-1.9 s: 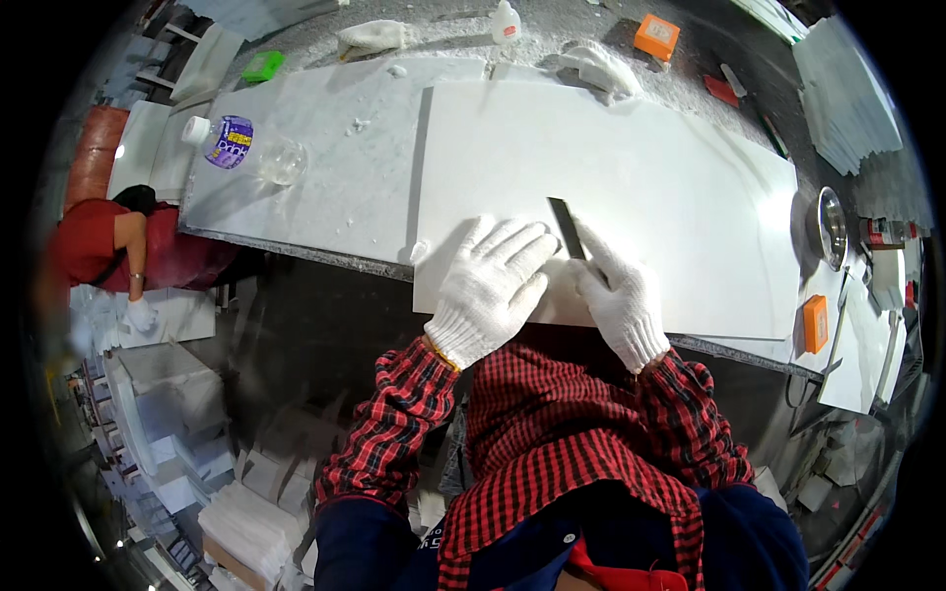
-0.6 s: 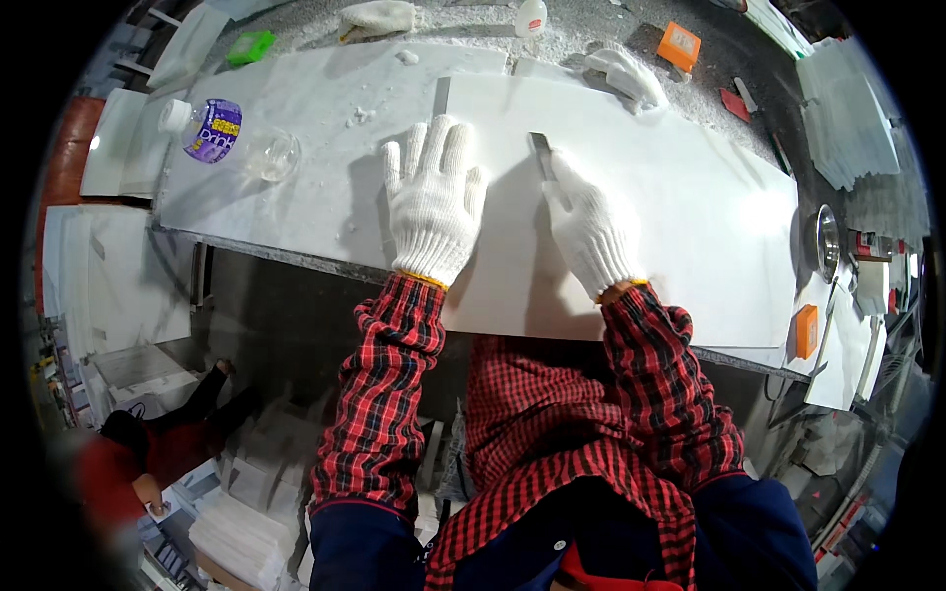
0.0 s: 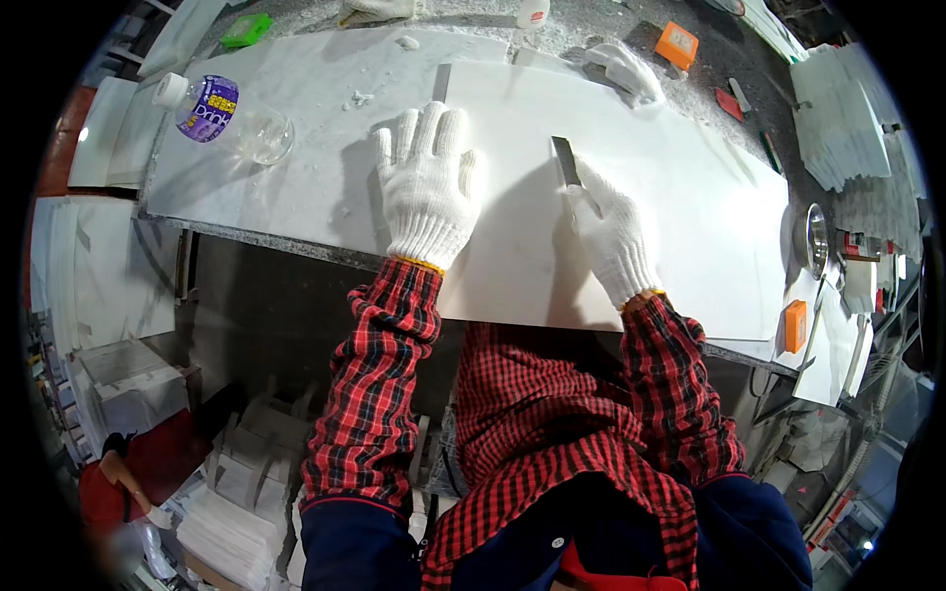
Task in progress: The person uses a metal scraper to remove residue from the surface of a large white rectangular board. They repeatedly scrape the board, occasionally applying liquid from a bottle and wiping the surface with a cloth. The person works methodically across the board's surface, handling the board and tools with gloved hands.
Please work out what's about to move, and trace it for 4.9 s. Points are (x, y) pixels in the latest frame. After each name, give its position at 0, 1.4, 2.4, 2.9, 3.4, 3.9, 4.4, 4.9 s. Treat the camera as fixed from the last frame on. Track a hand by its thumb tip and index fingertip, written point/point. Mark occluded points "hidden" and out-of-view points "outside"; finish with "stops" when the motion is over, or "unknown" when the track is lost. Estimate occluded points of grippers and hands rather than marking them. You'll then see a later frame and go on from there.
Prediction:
flat metal scraper blade: (568, 165) (487, 221) (569, 164) (524, 203) (588, 245) (678, 235) (661, 186) (655, 180)
left hand: (471, 152)/(455, 111) (468, 154)/(424, 104) (472, 147)/(441, 104) (512, 277)/(491, 258) (392, 292)/(368, 269) (579, 269)/(576, 217) (641, 209)/(643, 135) (606, 199)/(594, 119)
right hand: (572, 189)/(574, 159) (504, 254)/(493, 211) (580, 191)/(573, 166) (545, 224)/(527, 193) (609, 267)/(604, 254) (703, 257)/(691, 257) (693, 193)/(679, 193) (689, 187)/(675, 188)

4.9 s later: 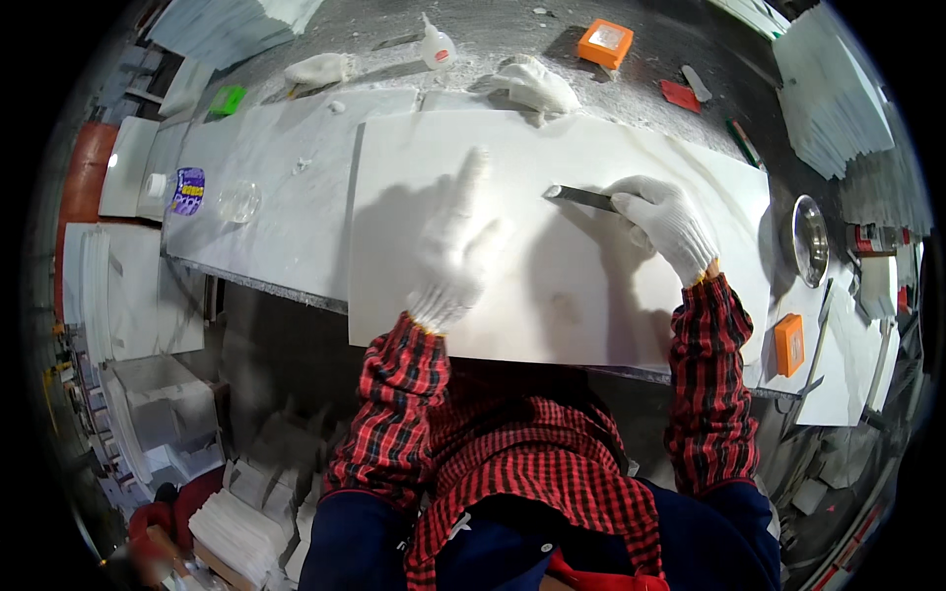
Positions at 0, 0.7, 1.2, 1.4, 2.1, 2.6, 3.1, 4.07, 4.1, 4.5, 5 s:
flat metal scraper blade: (584, 198) (482, 191) (491, 186) (490, 193) (500, 209) (607, 233) (598, 221) stops
small glue bottle with red label: (436, 47) (436, 47) (436, 47) (436, 47) (436, 47) (436, 47) (378, 115) (409, 221) stops
left hand: (505, 229)/(475, 153) (383, 231)/(363, 191) (383, 229)/(366, 190) (383, 229)/(368, 190) (369, 206)/(344, 171) (453, 72)/(419, 58) (391, 130)/(386, 129) (408, 236)/(401, 252) stops
right hand: (621, 200)/(611, 203) (515, 198)/(509, 194) (527, 207)/(512, 184) (524, 219)/(515, 193) (541, 239)/(525, 207) (621, 273)/(620, 240) (620, 265)/(620, 231) stops

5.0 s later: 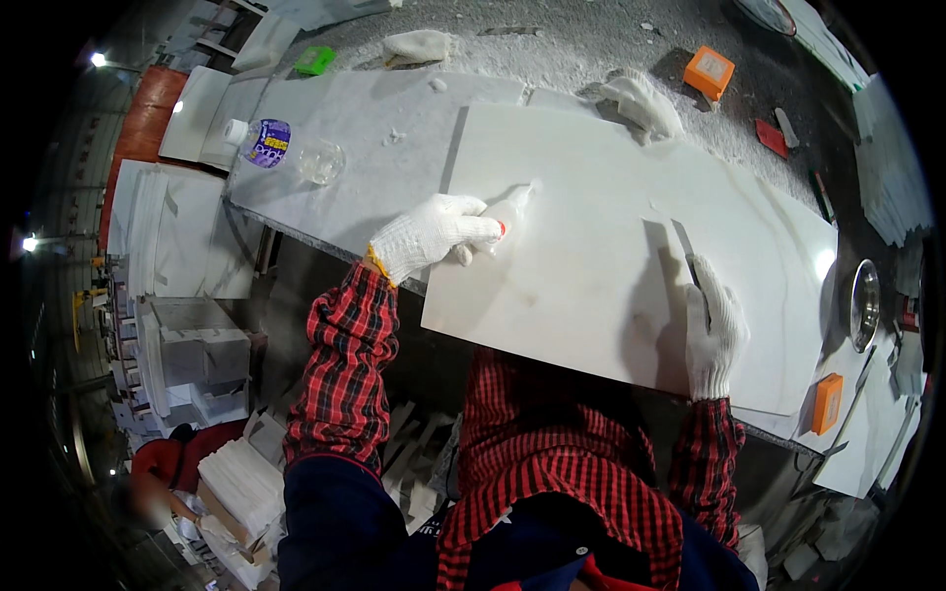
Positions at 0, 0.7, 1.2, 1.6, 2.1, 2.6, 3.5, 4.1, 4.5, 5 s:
flat metal scraper blade: (686, 245) (688, 244) (686, 243) (686, 242) (686, 243) (686, 242) (687, 244) (704, 256) (689, 240) (684, 247)
small glue bottle with red label: (506, 214) (506, 213) (502, 214) (502, 214) (503, 214) (502, 211) (506, 211) (533, 210) (504, 43) (540, 48)
left hand: (498, 227)/(490, 243) (496, 225)/(491, 238) (494, 221)/(490, 237) (492, 220)/(488, 235) (490, 221)/(489, 234) (489, 217)/(486, 233) (493, 214)/(491, 231) (558, 222)/(549, 205) (510, 68)/(474, 55) (553, 70)/(532, 60)

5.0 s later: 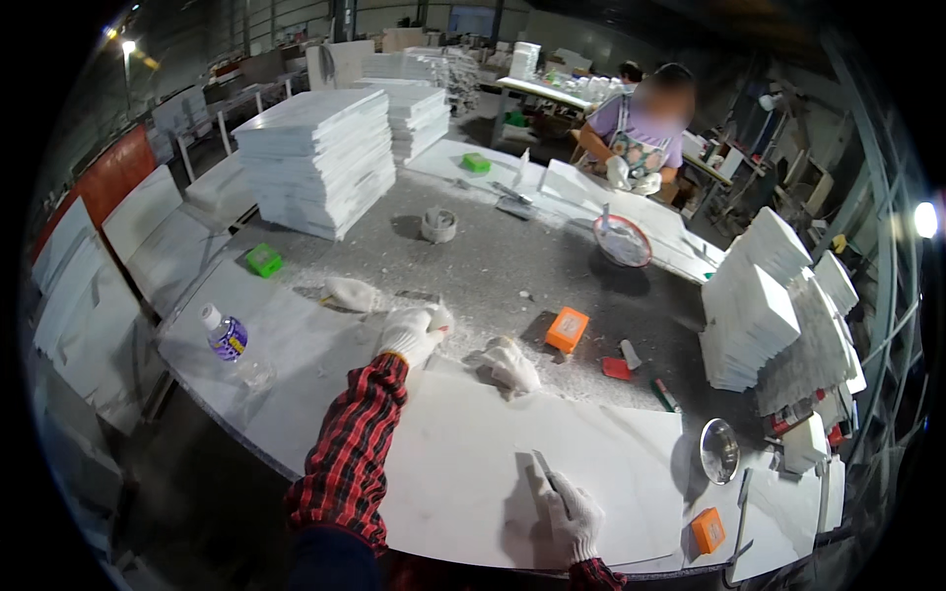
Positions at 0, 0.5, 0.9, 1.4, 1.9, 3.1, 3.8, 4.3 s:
flat metal scraper blade: (542, 465) (562, 451) (563, 454) (565, 458) (560, 464) (686, 470) (676, 460) (488, 453)
small glue bottle with red label: (440, 318) (434, 343) stops
left hand: (445, 331)/(430, 319) (412, 396)/(381, 355) (400, 476)/(366, 443) (382, 543)/(341, 510) (375, 537)/(332, 504) (334, 506)/(305, 476) (361, 502)/(326, 472) (390, 535)/(346, 498)
right hand: (553, 496)/(556, 478) (573, 475)/(579, 455) (487, 473)/(487, 448) (572, 480)/(577, 463) (559, 475)/(561, 460) (691, 488)/(694, 478) (681, 484)/(688, 469) (504, 474)/(505, 457)

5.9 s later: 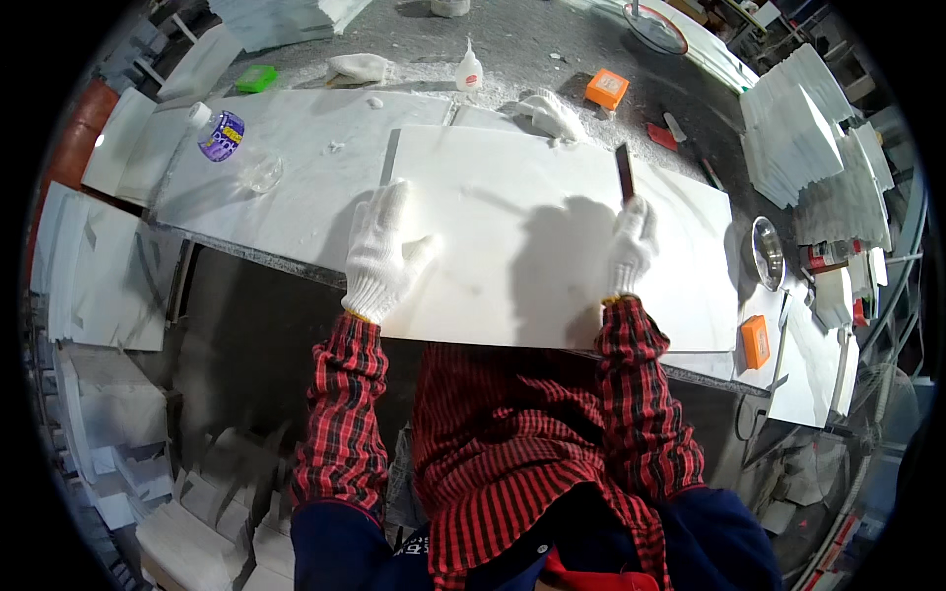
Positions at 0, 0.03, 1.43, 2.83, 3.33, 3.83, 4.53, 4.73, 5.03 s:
flat metal scraper blade: (625, 173) (609, 168) (588, 221) (554, 334) (566, 331) (550, 340) (603, 281) (640, 247) (641, 246)
left hand: (426, 241)/(395, 185) (426, 240)/(394, 186) (450, 241)/(416, 172) (478, 179)/(457, 143) (548, 197)/(538, 158) (544, 188)/(528, 150) (463, 213)/(442, 176) (434, 184)/(407, 151) (511, 240)/(510, 200)
right hand: (630, 199)/(622, 195) (623, 193)/(618, 190) (618, 230)/(632, 215) (579, 353)/(569, 342) (593, 348)/(579, 341) (589, 348)/(571, 342) (619, 300)/(614, 279) (645, 269)/(648, 251) (646, 268)/(649, 250)

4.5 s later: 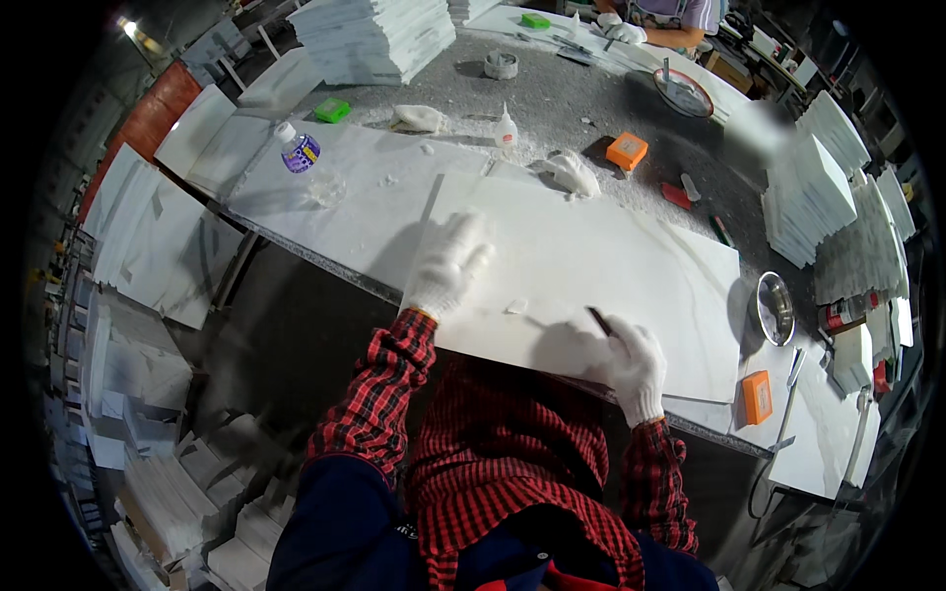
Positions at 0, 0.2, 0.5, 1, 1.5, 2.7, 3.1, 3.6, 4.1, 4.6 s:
flat metal scraper blade: (602, 322) (644, 297) (645, 296) (639, 295) (641, 292) (515, 334) (587, 278) (587, 255) (503, 218) (503, 220)
left hand: (488, 250)/(475, 218) (469, 224)/(451, 194) (524, 277)/(527, 244) (332, 326)/(329, 307) (575, 267)/(564, 220) (509, 301)/(511, 292) (528, 278)/(522, 235) (533, 324)/(533, 275) (475, 246)/(476, 204) (483, 250)/(492, 204)
right hand: (615, 341)/(612, 320) (647, 317)/(650, 301) (647, 317)/(652, 301) (644, 316)/(648, 300) (647, 314)/(649, 299) (517, 358)/(516, 339) (588, 304)/(579, 310) (595, 277)/(588, 267) (522, 223)/(514, 213) (521, 231)/(517, 220)

